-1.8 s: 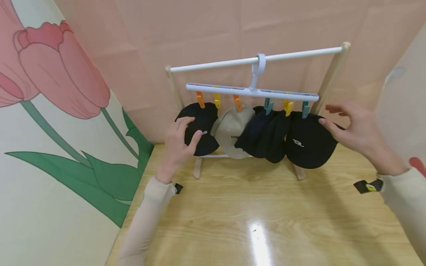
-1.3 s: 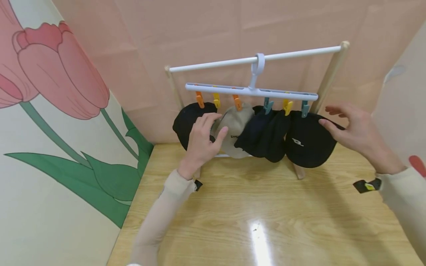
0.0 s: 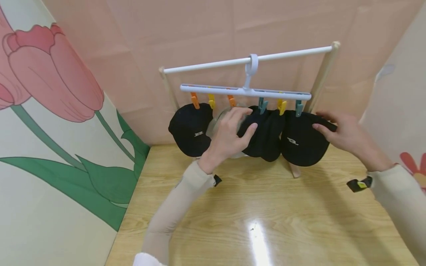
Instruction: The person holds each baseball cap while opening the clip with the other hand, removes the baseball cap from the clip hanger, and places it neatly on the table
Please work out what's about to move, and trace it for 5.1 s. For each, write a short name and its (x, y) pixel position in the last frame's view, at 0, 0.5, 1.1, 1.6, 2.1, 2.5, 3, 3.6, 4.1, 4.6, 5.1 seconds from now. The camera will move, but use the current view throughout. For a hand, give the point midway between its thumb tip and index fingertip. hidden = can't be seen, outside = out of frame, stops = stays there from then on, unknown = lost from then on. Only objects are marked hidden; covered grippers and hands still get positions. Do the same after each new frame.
black baseball cap with white R: (306, 139) (305, 140) (307, 142) (308, 143) (308, 144) (308, 145) (309, 146) stops
left hand: (262, 119) (278, 118) (292, 119) (302, 115) (307, 111) (310, 113) (310, 112) (313, 111) (313, 109) stops
right hand: (324, 120) (324, 120) (326, 121) (327, 122) (329, 123) (329, 124) (329, 126) (330, 127) (329, 127) (331, 127) (322, 126)

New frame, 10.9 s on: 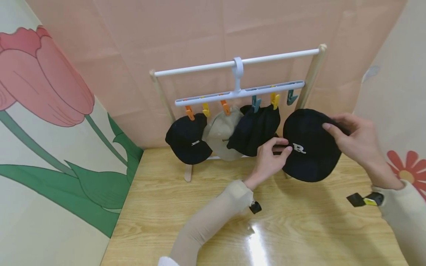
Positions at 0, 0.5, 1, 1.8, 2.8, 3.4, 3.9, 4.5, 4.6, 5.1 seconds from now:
black baseball cap with white R: (311, 145) (312, 144) (312, 144) (312, 147) (311, 151) (309, 158) (305, 160) (304, 169) (304, 170) (300, 174)
left hand: (298, 146) (298, 151) (293, 157) (297, 168) (286, 165) (282, 169) (277, 168) (275, 174) (275, 174) (272, 176)
right hand: (335, 124) (335, 123) (336, 123) (338, 124) (341, 128) (342, 137) (345, 144) (343, 155) (342, 155) (337, 159)

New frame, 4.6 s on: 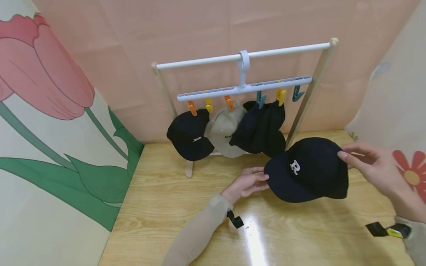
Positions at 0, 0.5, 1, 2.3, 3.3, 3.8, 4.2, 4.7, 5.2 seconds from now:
black baseball cap with white R: (308, 169) (305, 173) (301, 177) (293, 186) (290, 189) (290, 192) stops
left hand: (278, 173) (275, 174) (271, 176) (265, 183) (263, 184) stops
right hand: (349, 154) (343, 158) (339, 165) (329, 177) (326, 180) stops

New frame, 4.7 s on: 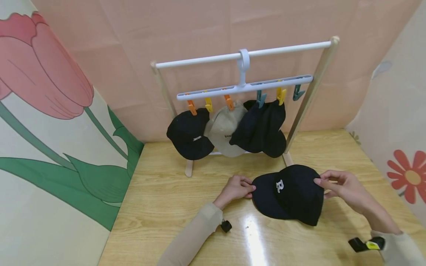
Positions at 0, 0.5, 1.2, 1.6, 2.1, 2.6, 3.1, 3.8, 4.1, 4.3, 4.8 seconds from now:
left hand: (263, 186) (262, 186) (261, 184) (259, 177) (260, 172) (260, 165) (256, 153) (257, 141) (259, 136) (260, 134) (263, 129)
right hand: (326, 182) (326, 183) (327, 177) (327, 172) (327, 168) (324, 163) (323, 155) (322, 145) (318, 139) (316, 135) (314, 129)

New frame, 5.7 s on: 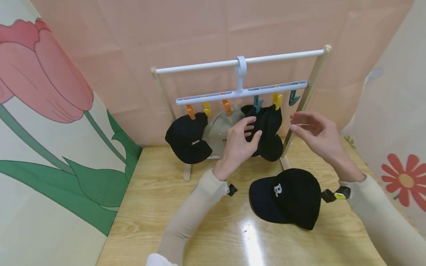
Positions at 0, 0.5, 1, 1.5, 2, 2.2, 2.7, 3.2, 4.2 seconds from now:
left hand: (267, 125) (270, 122) (271, 121) (271, 120) (274, 118) (274, 118) stops
right hand: (301, 122) (296, 109) (292, 101) (288, 98) (287, 96) stops

